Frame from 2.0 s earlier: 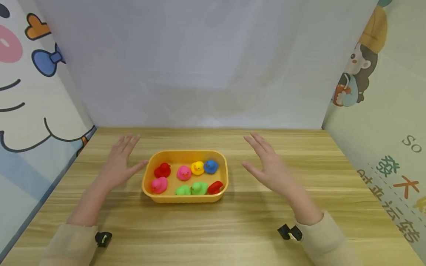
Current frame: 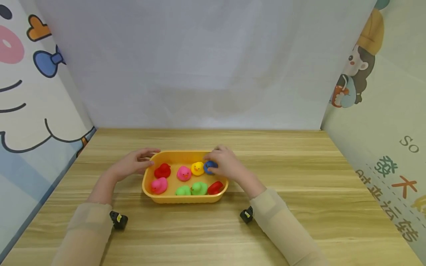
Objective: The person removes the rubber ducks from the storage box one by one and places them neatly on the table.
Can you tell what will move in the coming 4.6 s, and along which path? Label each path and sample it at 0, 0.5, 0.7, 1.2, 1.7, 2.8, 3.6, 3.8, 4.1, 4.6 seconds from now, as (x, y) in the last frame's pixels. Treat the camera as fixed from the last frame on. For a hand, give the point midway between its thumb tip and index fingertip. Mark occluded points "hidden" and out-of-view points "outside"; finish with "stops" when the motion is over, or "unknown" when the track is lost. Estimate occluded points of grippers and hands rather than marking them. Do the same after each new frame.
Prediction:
blue rubber duck: (210, 167) (210, 167) (210, 167) (210, 166) (209, 164) (227, 151) (248, 141) (249, 139) (250, 138) (247, 140)
right hand: (204, 163) (205, 163) (205, 164) (205, 163) (206, 162) (223, 148) (244, 140) (247, 138) (247, 138) (244, 141)

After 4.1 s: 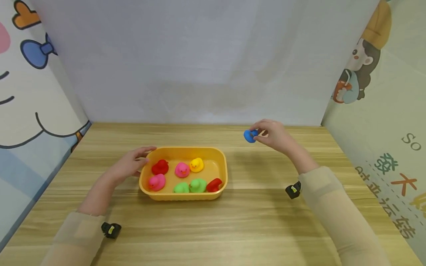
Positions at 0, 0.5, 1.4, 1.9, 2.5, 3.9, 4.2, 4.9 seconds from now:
blue rubber duck: (251, 136) (248, 137) (244, 144) stops
right hand: (247, 135) (244, 137) (239, 143) (238, 142) (239, 141) (212, 154) (204, 160) (201, 179)

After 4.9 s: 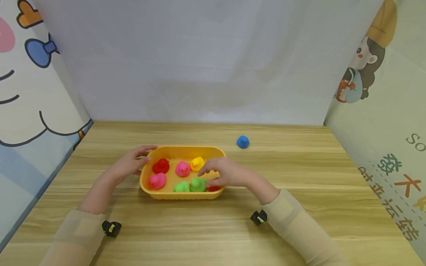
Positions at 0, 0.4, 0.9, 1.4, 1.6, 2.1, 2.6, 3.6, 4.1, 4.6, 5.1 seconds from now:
red rubber duck: (214, 188) (214, 188) (214, 184) (213, 183) (212, 181) (214, 173) (222, 161) (247, 149) (257, 144) (264, 142) (265, 143)
right hand: (202, 178) (207, 182) (209, 182) (208, 179) (207, 177) (209, 168) (216, 159) (239, 145) (251, 140) (257, 138) (258, 137)

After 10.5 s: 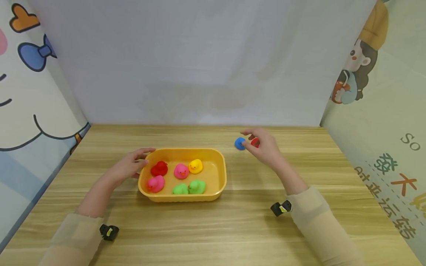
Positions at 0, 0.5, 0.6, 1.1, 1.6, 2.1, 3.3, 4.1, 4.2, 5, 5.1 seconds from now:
green rubber duck: (197, 187) (197, 187) (197, 187) (197, 187) (197, 187) (196, 187) (199, 182) (212, 166) (215, 163) (242, 147) (247, 146)
right hand: (238, 139) (220, 150) (216, 153) (199, 169) (190, 181) (190, 185) (193, 179) (206, 164) (209, 161) (236, 146) (241, 143)

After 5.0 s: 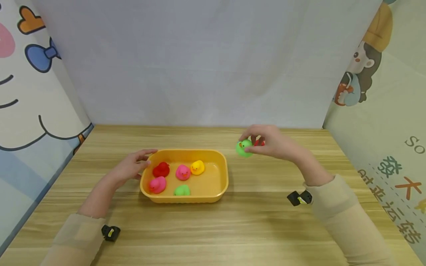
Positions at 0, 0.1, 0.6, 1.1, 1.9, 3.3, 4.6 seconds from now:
green rubber duck: (244, 149) (249, 147) (263, 143) (276, 140) (277, 141) (275, 147) (274, 146)
right hand: (238, 147) (243, 145) (257, 142) (268, 138) (270, 141) (271, 146) (272, 140)

